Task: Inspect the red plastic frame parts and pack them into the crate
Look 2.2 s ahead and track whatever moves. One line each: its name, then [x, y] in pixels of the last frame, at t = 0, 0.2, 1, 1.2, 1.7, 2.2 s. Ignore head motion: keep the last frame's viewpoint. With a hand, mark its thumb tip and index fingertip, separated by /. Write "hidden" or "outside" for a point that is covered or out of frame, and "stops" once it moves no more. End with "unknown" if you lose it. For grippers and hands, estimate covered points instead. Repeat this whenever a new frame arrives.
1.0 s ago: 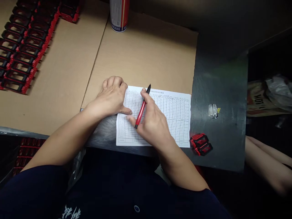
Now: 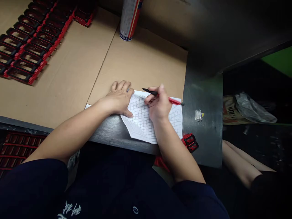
red and black pen: [163, 97] [157, 104] stops
right hand: [161, 87]/[150, 90] [147, 94]/[144, 97] [144, 95]/[143, 98] [145, 93]/[143, 98] [142, 97]/[144, 99] [143, 96]/[144, 99]

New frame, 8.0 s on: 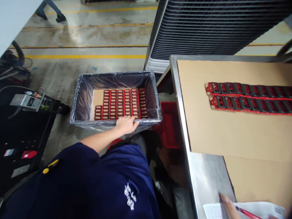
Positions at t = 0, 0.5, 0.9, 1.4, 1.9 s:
left hand: [138, 122]/[134, 119] [138, 122]/[134, 119] [138, 121]/[133, 120] [246, 188]/[258, 192] [274, 210]/[281, 212]

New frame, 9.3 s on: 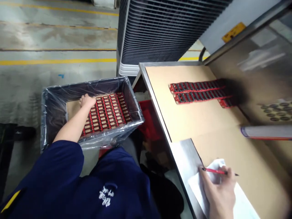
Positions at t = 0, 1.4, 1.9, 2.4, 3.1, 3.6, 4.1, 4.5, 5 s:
red and black pen: [220, 172] [228, 175] [229, 175] [228, 174] [240, 185] [238, 187] [254, 207] [223, 188] [218, 189]
left hand: [95, 98]/[89, 96] [240, 162]/[239, 162] [238, 162]/[237, 162] [230, 164]/[232, 166] [225, 167]/[229, 171] [226, 167]/[230, 171] [224, 161]/[224, 165] [225, 160]/[225, 165] [226, 164]/[224, 166]
right hand: [200, 166]/[225, 166] [201, 171]/[228, 170] [200, 172]/[229, 169] [201, 172]/[230, 170] [217, 178]/[249, 186] [221, 180]/[248, 187] [261, 194]/[237, 183] [216, 179]/[224, 174] [209, 180]/[223, 175]

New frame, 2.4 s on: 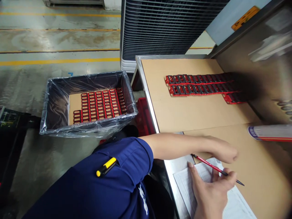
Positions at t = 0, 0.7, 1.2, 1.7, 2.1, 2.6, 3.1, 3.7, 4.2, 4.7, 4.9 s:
red and black pen: [218, 170] [230, 181] [227, 184] [242, 205] [208, 181] [202, 182] [206, 179] [244, 213] [233, 210] [231, 208] [227, 206]
left hand: [223, 161]/[225, 162] [217, 163]/[220, 167] [218, 163]/[220, 167] [216, 156]/[217, 162] [218, 156]/[219, 162] [219, 159]/[218, 162] [219, 158]/[218, 162] [209, 166]/[217, 162] stops
right hand: [189, 166]/[221, 166] [204, 171]/[241, 183] [208, 174]/[241, 185] [251, 191]/[228, 179] [202, 172]/[212, 167] [194, 172]/[209, 168] [193, 172]/[212, 166] [237, 188]/[224, 181] [223, 183]/[218, 180] [221, 182]/[215, 177] [218, 181]/[215, 177]

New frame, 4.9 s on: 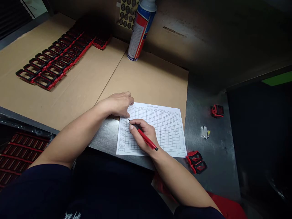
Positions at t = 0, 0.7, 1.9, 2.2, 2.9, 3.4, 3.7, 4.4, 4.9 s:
red and black pen: [143, 135] [141, 132] [159, 121] [157, 119] [153, 118] [149, 129] [147, 133] [148, 129] [152, 118]
right hand: [130, 126]/[129, 124] [130, 127]/[132, 117] [143, 112]/[144, 116] [141, 111]/[143, 113] [141, 110]/[142, 112] [138, 120]/[136, 119] [136, 123]/[134, 122] [138, 118]/[137, 116] [139, 112]/[140, 113]

